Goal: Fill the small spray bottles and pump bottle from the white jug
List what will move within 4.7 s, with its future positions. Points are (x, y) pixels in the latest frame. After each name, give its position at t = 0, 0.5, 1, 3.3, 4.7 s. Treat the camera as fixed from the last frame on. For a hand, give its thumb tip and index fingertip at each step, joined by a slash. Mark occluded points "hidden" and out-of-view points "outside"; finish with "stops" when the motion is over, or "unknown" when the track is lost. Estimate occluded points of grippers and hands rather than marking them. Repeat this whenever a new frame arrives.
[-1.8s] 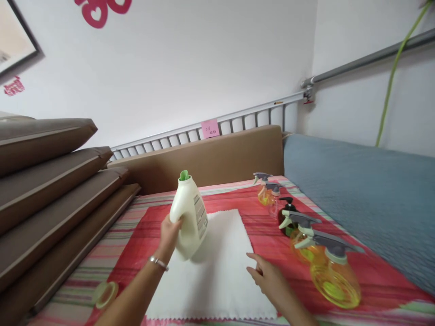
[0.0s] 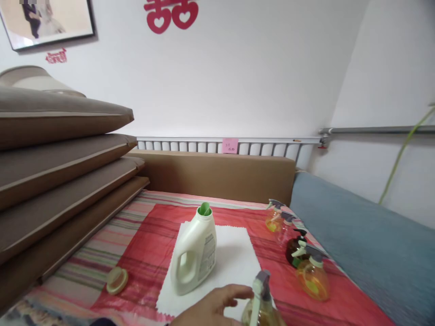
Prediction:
white jug with green spout: (196, 252) (196, 252) (196, 252) (210, 267) (210, 265)
clear yellow spray bottle: hidden outside outside (270, 226) (261, 221)
grey and pale green trigger spray head: hidden (223, 287) (217, 284) (191, 252) (197, 253)
left hand: outside/(249, 296) (225, 312)/(227, 282) (234, 321)/(231, 291) (201, 254)/(205, 239) (201, 257)/(205, 236)

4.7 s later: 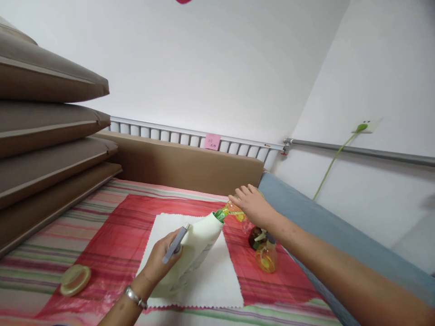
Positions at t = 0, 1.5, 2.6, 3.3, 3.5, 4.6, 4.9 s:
white jug with green spout: (190, 254) (182, 232) (191, 230) stops
clear yellow spray bottle: (237, 212) (216, 288) (188, 297) (192, 288) (193, 288) (195, 320) (190, 314)
grey and pale green trigger spray head: (175, 244) (154, 231) (137, 224) (178, 251) (178, 250) (172, 251) (170, 250)
left hand: (179, 247)/(185, 226) (170, 236)/(167, 224) (159, 230)/(160, 215) (196, 282)/(195, 246) (194, 270)/(196, 252) (184, 269)/(190, 270) (181, 259)/(187, 269)
right hand: (245, 206)/(230, 198) (217, 306)/(218, 268) (190, 321)/(191, 274) (191, 312)/(194, 261) (193, 311)/(196, 260) outside/(187, 276) unknown

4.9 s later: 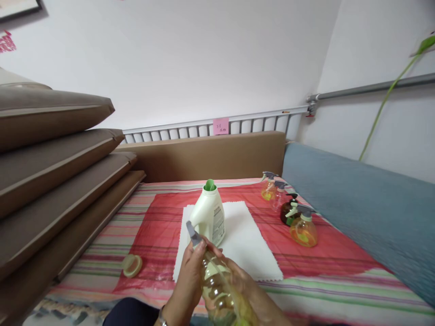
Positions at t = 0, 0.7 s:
clear yellow spray bottle: (223, 286) (214, 279)
grey and pale green trigger spray head: (194, 235) (173, 229)
left hand: (205, 241)/(213, 250) (185, 231)/(194, 238)

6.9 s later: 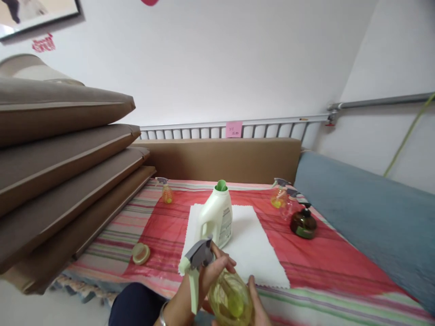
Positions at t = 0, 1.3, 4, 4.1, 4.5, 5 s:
white jug with green spout: (217, 217) (217, 217) (221, 224) (221, 232) (234, 243) (235, 244)
clear yellow spray bottle: (230, 297) (240, 298) hidden hidden (308, 227) (305, 221)
grey and pale green trigger spray head: (197, 256) (201, 254) (194, 228) (191, 231) (205, 239) (208, 240)
left hand: (226, 255)/(230, 267) (231, 257)/(233, 266) (209, 225)/(204, 212) (210, 231)/(205, 215) (220, 243)/(220, 224) (220, 245)/(223, 225)
right hand: (246, 277)/(215, 286) (254, 285)/(229, 278) unknown

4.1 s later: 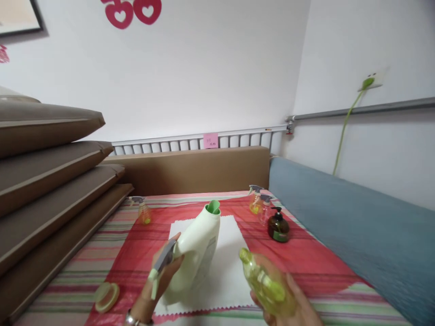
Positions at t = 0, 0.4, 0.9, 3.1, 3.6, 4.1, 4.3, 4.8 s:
white jug with green spout: (194, 255) (207, 266) (208, 267) (195, 234) (197, 228) (211, 226) stops
clear yellow spray bottle: hidden (275, 236) (273, 229) (266, 239) (252, 244) (238, 248) (228, 262) (227, 268)
grey and pale green trigger spray head: (163, 259) (179, 266) (182, 266) (169, 237) (165, 249) (133, 260) (123, 253) (135, 246)
left hand: (184, 255)/(180, 236) (194, 267)/(195, 245) (195, 269)/(199, 245) (186, 232)/(184, 220) (184, 241)/(182, 230) (156, 236)/(154, 227) (146, 228)/(147, 214) (159, 223)/(158, 208)

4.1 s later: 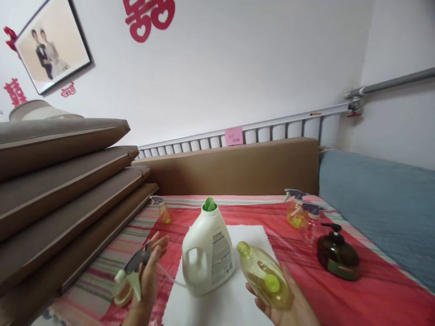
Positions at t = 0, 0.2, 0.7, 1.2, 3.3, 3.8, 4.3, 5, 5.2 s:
clear yellow spray bottle: (264, 275) (247, 292) (246, 300) (238, 315) hidden outside outside (233, 313) (234, 311)
grey and pale green trigger spray head: (135, 265) (113, 260) (118, 258) (189, 272) (185, 278) (176, 277) (181, 267) (175, 264) (179, 262)
left hand: (159, 243)/(162, 231) (140, 235)/(148, 218) (148, 233)/(154, 214) (215, 268)/(213, 247) (216, 277)/(224, 297) (209, 273)/(219, 292) (198, 263)/(215, 277) (193, 250)/(208, 259) (196, 249)/(212, 258)
right hand: (279, 265)/(260, 261) (260, 276)/(245, 271) (261, 282)/(246, 274) (253, 294)/(237, 288) unknown

